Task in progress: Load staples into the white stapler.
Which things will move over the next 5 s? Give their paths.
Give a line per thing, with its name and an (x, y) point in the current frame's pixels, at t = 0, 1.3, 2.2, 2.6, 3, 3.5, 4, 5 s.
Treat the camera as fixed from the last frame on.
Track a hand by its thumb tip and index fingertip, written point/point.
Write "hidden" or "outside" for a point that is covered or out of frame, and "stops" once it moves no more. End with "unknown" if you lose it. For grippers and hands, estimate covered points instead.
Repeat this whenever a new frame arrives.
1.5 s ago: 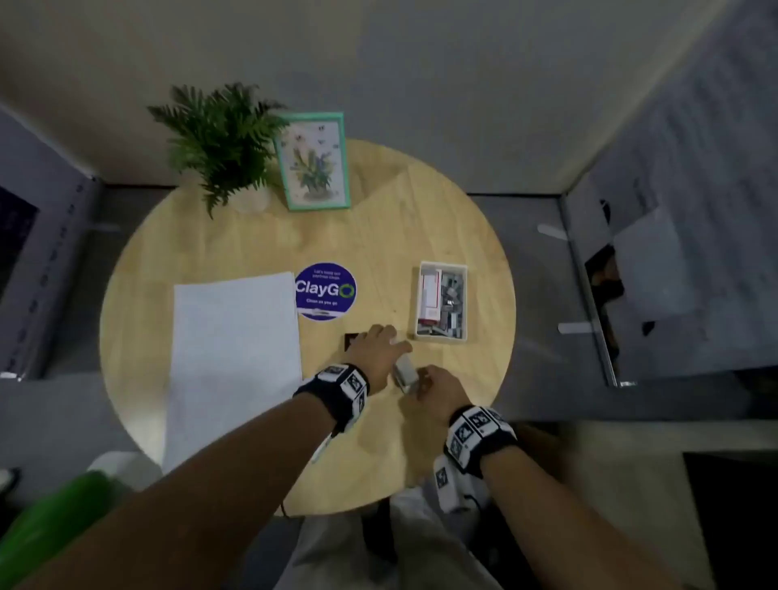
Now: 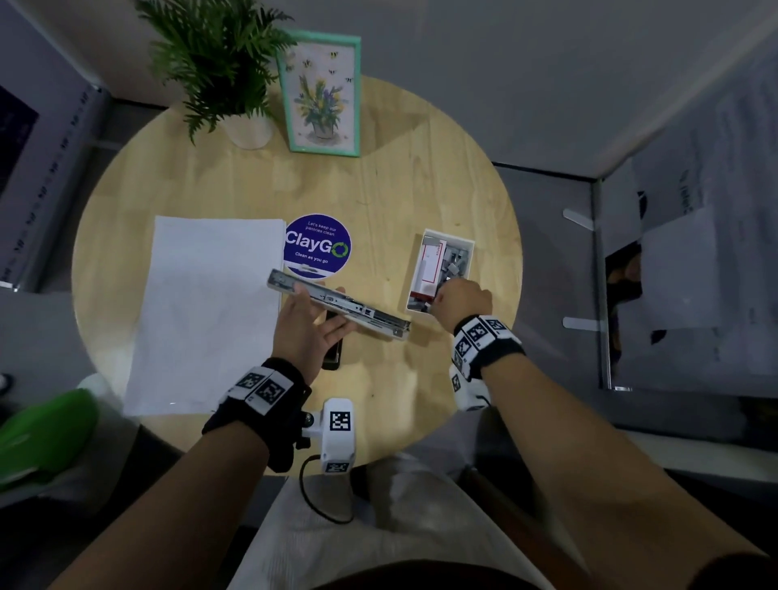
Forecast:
white stapler: (340, 304) (353, 293) (355, 293) (355, 297) (350, 299) (345, 304) (347, 313) (353, 325)
left hand: (304, 284)/(323, 281) (314, 278)/(332, 272) (316, 280)/(333, 273) (315, 283)/(334, 278) (313, 286)/(333, 276) (302, 297)/(335, 289) (299, 300)/(331, 290) (318, 292)/(331, 276)
right hand: (434, 301)/(440, 301) (420, 308)/(421, 297) (423, 300)/(416, 293) (423, 303)/(415, 299) (426, 308)/(402, 296) (413, 316)/(404, 299) (404, 326)/(414, 302) (386, 322)/(359, 332)

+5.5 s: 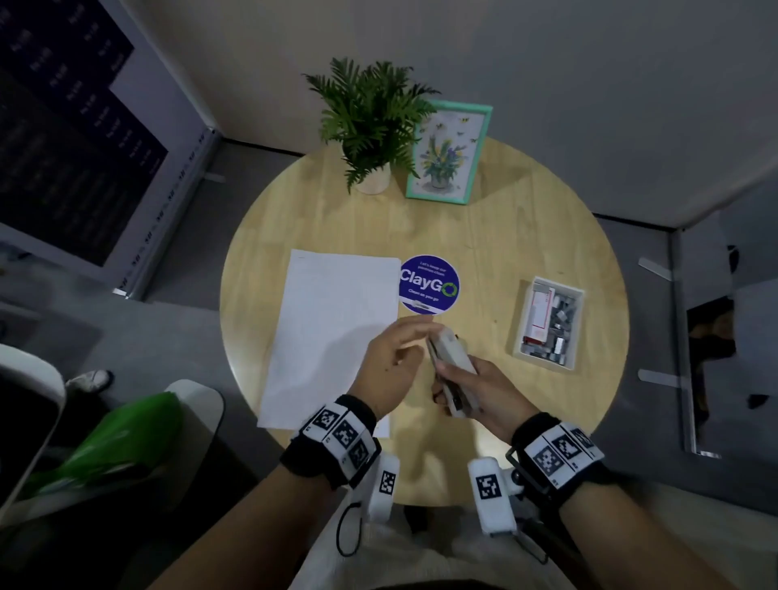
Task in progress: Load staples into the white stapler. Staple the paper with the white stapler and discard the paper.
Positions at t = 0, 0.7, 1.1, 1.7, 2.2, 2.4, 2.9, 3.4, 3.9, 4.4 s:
white stapler: (452, 369) (359, 361) (376, 345) (472, 167) (535, 156) (561, 139) (616, 157) (542, 276) (528, 283) (509, 275)
white paper sheet: (331, 338) (341, 342) (336, 336) (382, 338) (414, 362) (423, 361) (426, 339) (492, 233) (484, 243) (493, 223)
left hand: (414, 350)/(442, 330) (306, 274)/(288, 264) (304, 264)/(302, 255) (367, 259)/(376, 258) (409, 265)/(430, 256) (418, 265)/(436, 251) (397, 255)/(407, 249) (399, 273)/(430, 254) (400, 279)/(434, 261) (438, 309)/(451, 213)
right hand: (435, 358)/(432, 368) (352, 375)/(365, 364) (361, 360)/(374, 353) (433, 135)/(467, 145) (498, 112)/(525, 126) (521, 89)/(532, 124) (680, 62)/(633, 92) (487, 238)/(517, 232) (469, 248)/(496, 243) (453, 270)/(493, 236)

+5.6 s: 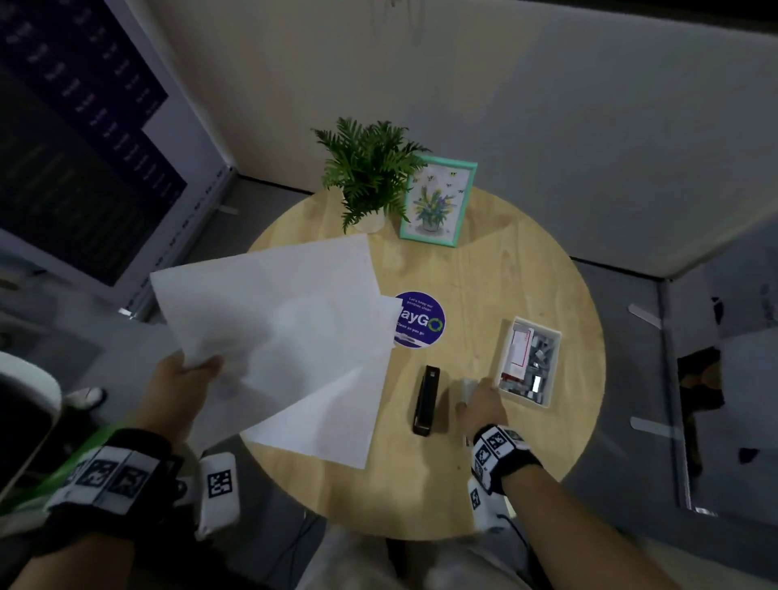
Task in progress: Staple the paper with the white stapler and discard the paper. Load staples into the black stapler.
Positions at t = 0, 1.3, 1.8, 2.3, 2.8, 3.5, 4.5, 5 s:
white stapler: (469, 392) (475, 417) stops
black stapler: (425, 400) (425, 400) (425, 400) (425, 400) (425, 400) (447, 399) (445, 369) (449, 372)
white paper sheet: (270, 328) (91, 312) (221, 344) hidden hidden hidden hidden hidden
left hand: (217, 360)/(224, 353) (24, 348)/(27, 347) (176, 362)/(189, 353) (181, 317)/(188, 312) (343, 324)/(362, 321) (437, 396)/(462, 389) (427, 347)/(443, 347) (433, 352)/(448, 353)
right hand: (465, 403)/(480, 387) (300, 373)/(304, 330) (300, 371)/(304, 328) (301, 373)/(301, 329) (365, 382)/(366, 376) (483, 416)/(476, 410) (552, 383)/(552, 380) (537, 377)/(546, 379)

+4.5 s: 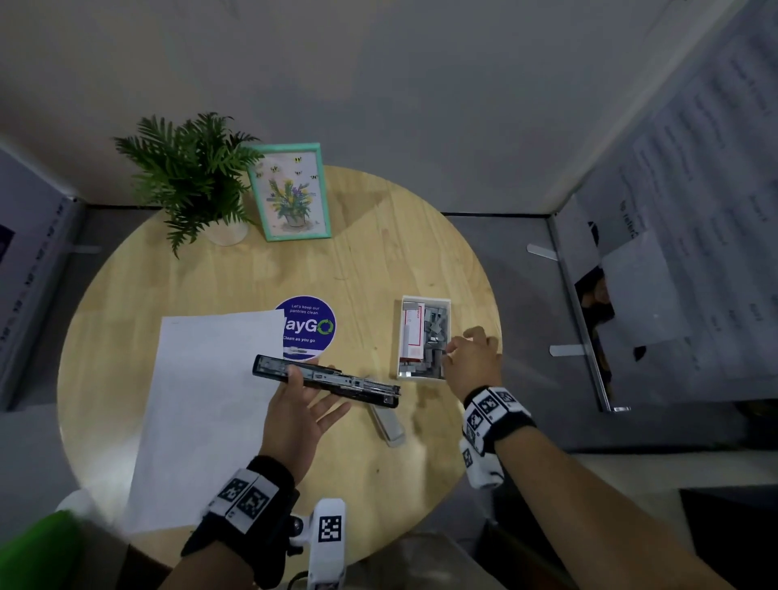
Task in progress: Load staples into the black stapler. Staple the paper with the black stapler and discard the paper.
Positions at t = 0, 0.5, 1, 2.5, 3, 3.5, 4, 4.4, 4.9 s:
black stapler: (327, 381) (330, 383) (332, 378) (305, 372) (312, 379) (301, 413) (247, 404) (242, 434) (255, 297)
white paper sheet: (209, 414) (209, 414) (209, 414) (209, 414) (209, 414) (209, 414) (209, 414) (229, 415) (214, 410)
strip of staples: hidden hidden (424, 332) (362, 371) hidden hidden hidden hidden hidden
left hand: (295, 365)/(320, 357) (303, 369)/(324, 364) (293, 362)/(322, 354) (260, 362)/(300, 348) (254, 369)/(294, 352) (283, 418)/(294, 378) (166, 359)/(174, 339) (188, 338)/(175, 331) (174, 336)/(178, 327)
right hand: (447, 355)/(448, 352) (435, 352)/(446, 350) (424, 337)/(422, 330) (376, 379)/(360, 370) (399, 350)/(380, 356) (324, 367)/(299, 407) (229, 424)/(247, 421) (233, 451)/(240, 423) (213, 292)/(242, 278)

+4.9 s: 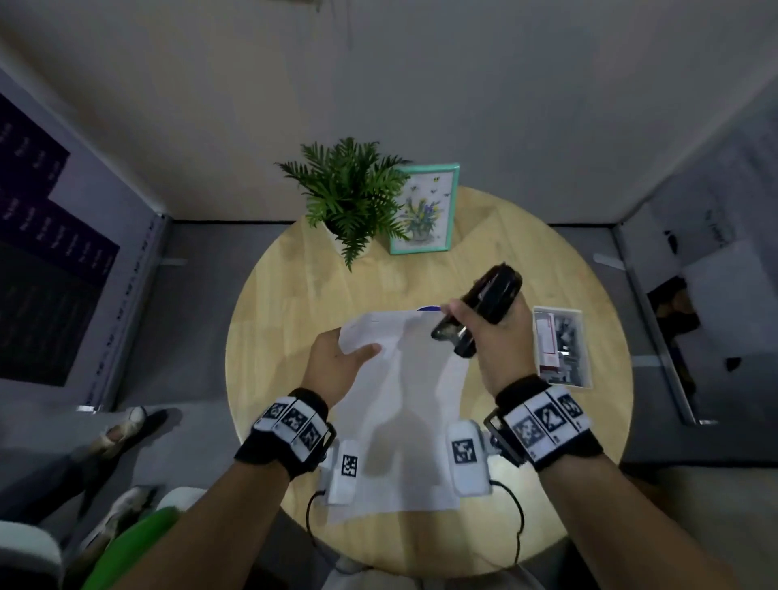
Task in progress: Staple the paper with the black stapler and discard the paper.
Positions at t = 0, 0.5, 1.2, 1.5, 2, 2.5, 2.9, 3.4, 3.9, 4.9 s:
black stapler: (481, 308) (522, 263) (545, 235) (602, 247) (542, 319) (535, 324) (536, 325) (489, 351) (468, 393) (459, 385)
white paper sheet: (399, 411) (455, 428) (493, 428) (471, 396) (486, 319) (476, 330) (477, 336) (465, 342) (395, 379) (97, 415)
left hand: (377, 343)/(374, 335) (443, 346)/(445, 353) (484, 338)/(481, 342) (451, 326)/(456, 300) (447, 356)/(475, 329) (428, 366)/(467, 334) (458, 386)/(478, 339) (468, 322)/(467, 312) (325, 396)/(331, 392) (35, 473)/(50, 475)
right hand: (445, 304)/(469, 291) (486, 240)/(507, 243) (513, 208)/(529, 227) (597, 199)/(596, 213) (497, 313)/(520, 303) (485, 317)/(511, 308) (489, 311)/(509, 306) (448, 354)/(463, 334) (439, 378)/(456, 370) (323, 419)/(304, 354)

